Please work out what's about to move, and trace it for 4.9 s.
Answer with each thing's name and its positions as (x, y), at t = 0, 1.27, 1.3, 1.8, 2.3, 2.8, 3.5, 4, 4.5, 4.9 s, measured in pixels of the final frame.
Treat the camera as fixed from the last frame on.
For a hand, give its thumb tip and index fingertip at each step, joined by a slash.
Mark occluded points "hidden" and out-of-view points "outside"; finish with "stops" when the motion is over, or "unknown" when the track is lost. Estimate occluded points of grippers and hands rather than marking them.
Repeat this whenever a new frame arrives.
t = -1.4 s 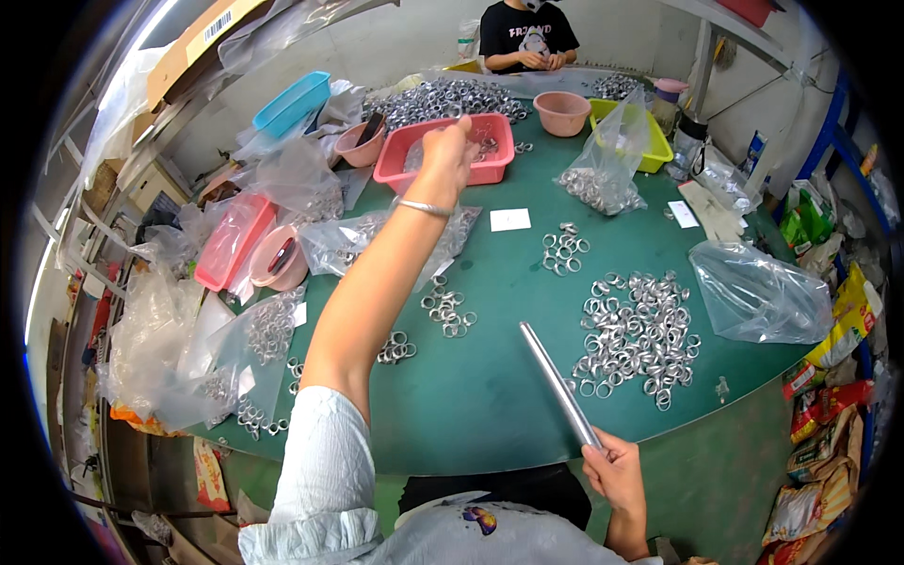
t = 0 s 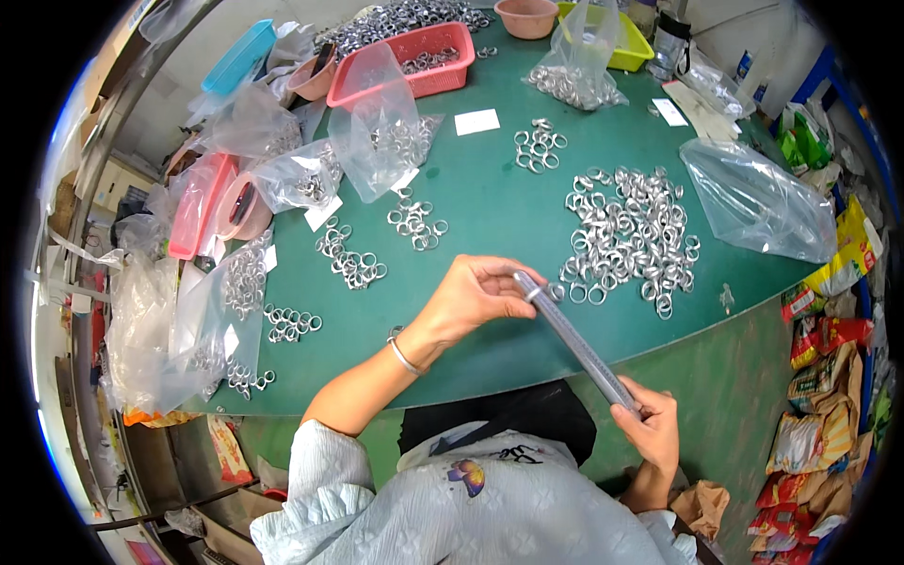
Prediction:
metal ring sizing mandrel: (581, 347) (546, 370) (546, 370) (545, 373) (549, 367) (552, 348) (571, 313) (630, 311) (585, 333) (571, 357)
silver ring: (533, 292) (544, 371) (544, 372) (547, 380) (545, 373) (378, 288) (271, 379) stops
silver ring: (555, 292) (555, 292) (555, 292) (555, 292) (555, 292) (555, 292) (555, 292) (554, 291) (530, 272) (508, 295)
left hand: (536, 318)/(543, 287) (544, 396)/(552, 357) (545, 395)/(553, 357) (547, 399)/(556, 365) (542, 392)/(553, 360) (386, 296)/(388, 280) (285, 372)/(271, 369) (556, 299)/(555, 274) (521, 275)/(526, 263) (517, 304)/(522, 282)
right hand: (609, 408)/(609, 378) (587, 428)/(594, 389) (587, 429)/(593, 390) (583, 430)/(589, 393) (582, 426)/(588, 390) (582, 409)/(584, 380) (588, 382)/(590, 353) (626, 380)/(632, 356) (601, 396)/(605, 371) (596, 410)/(602, 378)

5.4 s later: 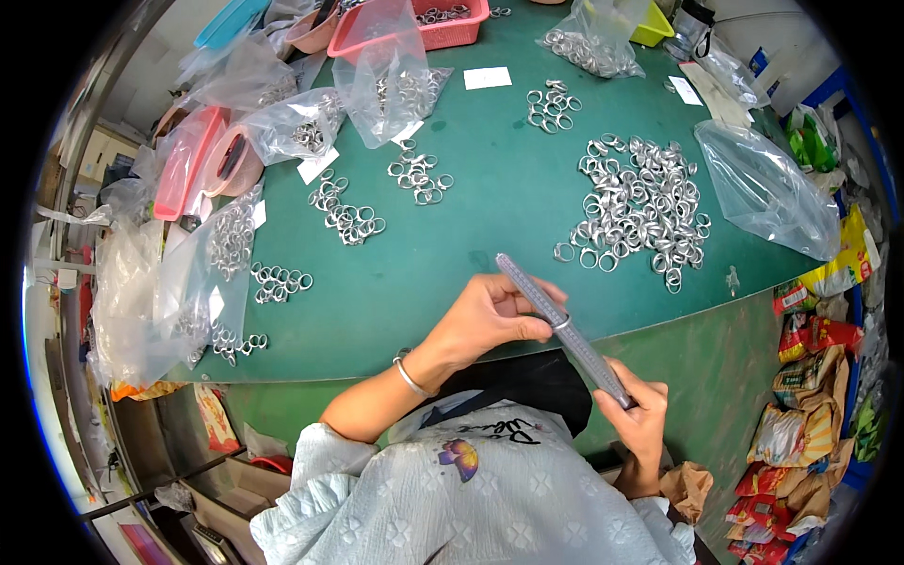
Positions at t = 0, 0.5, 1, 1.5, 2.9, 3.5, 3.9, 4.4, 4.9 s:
metal ring sizing mandrel: (566, 332) (552, 336) (551, 319) (546, 317) (549, 304) (582, 287) (583, 282) (633, 269) (621, 290)
silver ring: (561, 325) (569, 347) (570, 330) (562, 318) (323, 285) hidden hidden hidden hidden
silver ring: (564, 253) (564, 253) (564, 253) (564, 253) (564, 253) (564, 253) (564, 253) (564, 253) (547, 237)
small bunch of silver rings: (280, 282) (280, 282) (280, 282) (280, 282) (280, 282) (270, 282) (272, 270) (265, 272) (265, 272)
left hand: (552, 333)/(562, 301) (565, 362)/(573, 332) (569, 351)/(575, 324) (544, 334)/(561, 314) (333, 290)/(318, 278) (316, 275)/(310, 253) (293, 264)/(280, 253) (358, 250)/(331, 223) (549, 251)/(550, 226)
right hand: (597, 393)/(606, 359) (587, 400)/(596, 362) (587, 392)/(596, 353) (582, 390)/(591, 350) (580, 367)/(579, 338) (600, 358)/(602, 331) (599, 355)/(601, 328) (629, 347)/(632, 324) (622, 367)/(626, 341)

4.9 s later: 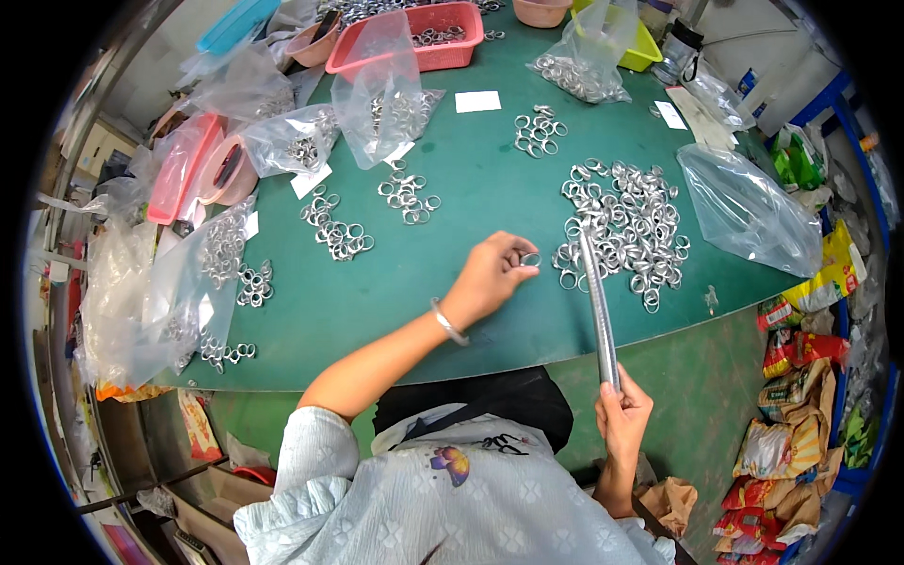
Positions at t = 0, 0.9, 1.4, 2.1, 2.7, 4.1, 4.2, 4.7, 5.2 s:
metal ring sizing mandrel: (600, 311) (519, 343) (517, 347) (514, 346) (539, 342) (626, 309) (630, 314) (652, 312) (651, 313)
silver ring: (530, 260) (540, 365) (544, 369) (540, 364) (462, 258) (526, 154) stops
left hand: (532, 272)/(533, 248) (539, 382)/(547, 354) (538, 387)/(547, 356) (537, 384)/(544, 353) (459, 266)/(466, 246) (563, 248)/(586, 239) (563, 253)/(585, 242) (589, 188)/(600, 172) (583, 217)/(593, 210)
right hand: (601, 384)/(606, 359) (557, 406)/(561, 371) (556, 411)/(562, 372) (553, 406)/(560, 369) (567, 398)/(572, 369) (616, 377)/(624, 354) (619, 378)/(626, 356) (637, 374)/(643, 354) (636, 372)/(641, 355)

